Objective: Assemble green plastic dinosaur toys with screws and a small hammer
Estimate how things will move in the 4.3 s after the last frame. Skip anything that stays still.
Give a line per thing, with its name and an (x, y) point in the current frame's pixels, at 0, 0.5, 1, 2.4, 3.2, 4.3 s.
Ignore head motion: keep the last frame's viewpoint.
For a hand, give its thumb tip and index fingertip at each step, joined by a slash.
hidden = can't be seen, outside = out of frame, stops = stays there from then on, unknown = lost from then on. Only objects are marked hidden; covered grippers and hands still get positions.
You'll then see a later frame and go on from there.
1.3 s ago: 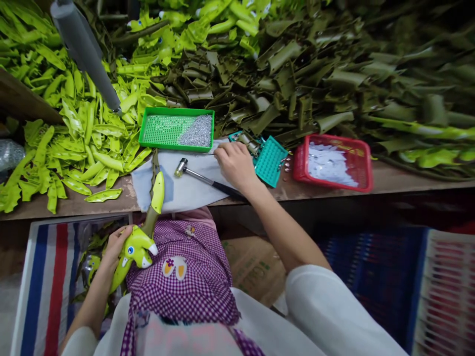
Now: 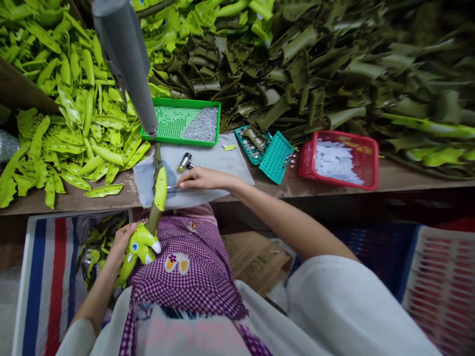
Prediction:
green dinosaur toy: (142, 242) (150, 242) (153, 229) (137, 229) (157, 215) (161, 177)
small hammer with black handle: (191, 166) (191, 166) (204, 196) (191, 214) (215, 179) (215, 179)
thin metal pick tool: (174, 187) (201, 173) (229, 159) stops
left hand: (139, 225)/(141, 225) (144, 226)/(143, 224) (143, 215)/(145, 214) (141, 232)/(130, 223) (139, 243)/(132, 233) (160, 187)/(150, 176)
right hand: (180, 189)/(177, 194) (223, 166)/(223, 161) (206, 204)/(204, 201) (202, 226)/(198, 225) (197, 219)/(206, 207) (331, 142)/(324, 140)

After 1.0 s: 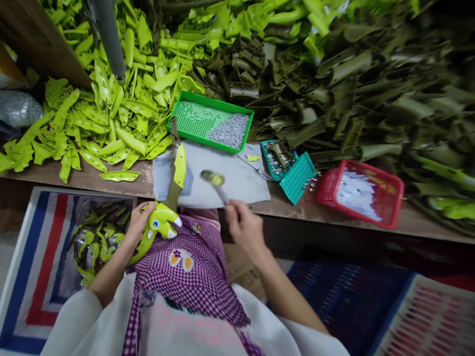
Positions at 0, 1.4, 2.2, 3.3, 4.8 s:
green dinosaur toy: (161, 220) (150, 216) (173, 207) (181, 170) (180, 175)
small hammer with black handle: (223, 197) (207, 212) (233, 184) stops
left hand: (155, 204)/(155, 204) (153, 221)/(143, 210) (149, 231)/(145, 219) (181, 179)/(170, 167) (180, 184)/(163, 175)
right hand: (222, 205)/(219, 202) (216, 225)/(210, 225) (214, 219)/(224, 207) (368, 167)/(358, 164) (190, 164)/(188, 165)

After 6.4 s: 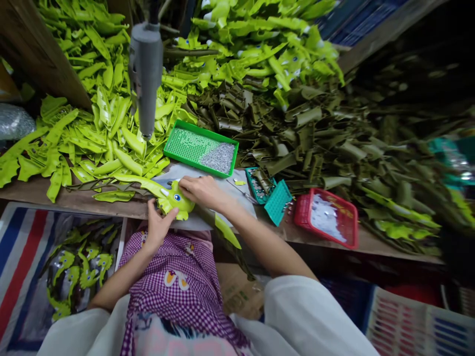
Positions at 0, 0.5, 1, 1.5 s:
green dinosaur toy: (176, 199) (177, 200) (176, 198) (158, 218)
left hand: (177, 208)/(160, 198) (177, 207)/(160, 197) (177, 208)/(160, 198) (151, 230)/(133, 215)
right hand: (181, 187)/(182, 188) (182, 186)/(182, 187) (182, 187)/(181, 187) (205, 229)/(204, 209)

